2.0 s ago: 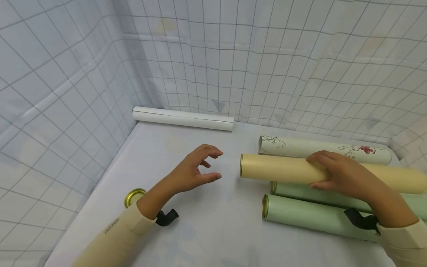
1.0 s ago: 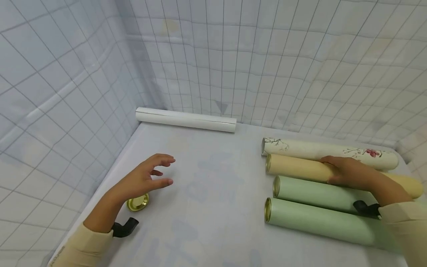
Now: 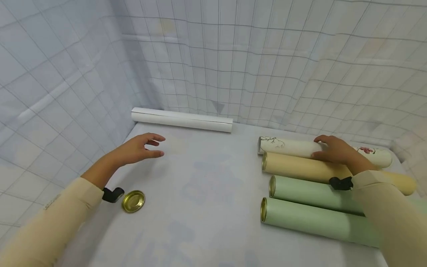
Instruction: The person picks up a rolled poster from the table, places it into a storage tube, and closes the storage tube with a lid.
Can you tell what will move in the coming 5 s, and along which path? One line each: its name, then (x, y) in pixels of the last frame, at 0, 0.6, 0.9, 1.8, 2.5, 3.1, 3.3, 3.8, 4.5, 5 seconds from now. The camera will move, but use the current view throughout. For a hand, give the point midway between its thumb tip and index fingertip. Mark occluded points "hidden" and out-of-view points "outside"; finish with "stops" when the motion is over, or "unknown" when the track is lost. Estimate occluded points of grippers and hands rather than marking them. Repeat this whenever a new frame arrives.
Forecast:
left hand: (158, 147) (166, 129) (178, 121) (187, 122) (187, 122) (188, 123) (189, 123) (190, 128) stops

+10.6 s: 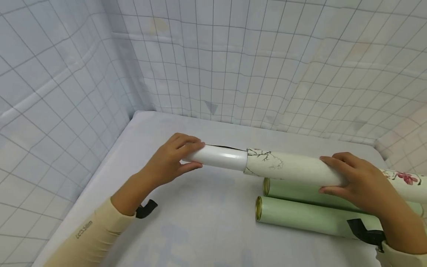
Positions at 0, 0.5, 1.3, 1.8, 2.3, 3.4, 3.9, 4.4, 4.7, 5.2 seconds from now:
white rolled poster: (234, 159) (235, 159) (231, 165) (229, 173) (230, 173) hidden hidden hidden hidden hidden
white floral storage tube: (342, 174) (342, 173) (335, 176) (329, 178) (329, 179) (329, 178) (334, 179) (337, 180) stops
left hand: (195, 157) (216, 160) (213, 167) (223, 175) (225, 174) (226, 172) (184, 177) (143, 194) (134, 202) (134, 203)
right hand: (314, 176) (312, 178) (308, 180) (302, 182) (302, 182) (303, 181) (310, 183) (311, 184) stops

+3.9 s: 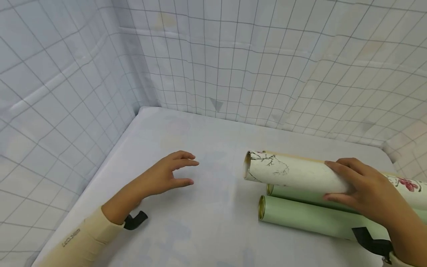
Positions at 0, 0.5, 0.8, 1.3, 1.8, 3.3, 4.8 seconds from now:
white floral storage tube: (344, 179) (347, 180) (350, 181) (349, 181) (347, 181) (342, 183) (332, 174)
round gold metal lid: (129, 200) (129, 200) (130, 198) (135, 197) (174, 178) (239, 173) (243, 161)
left hand: (189, 174) (147, 190) (138, 198) (138, 199) (175, 180) (234, 173) (229, 163)
right hand: (318, 183) (320, 184) (322, 186) (321, 185) (317, 186) (314, 185) (306, 175)

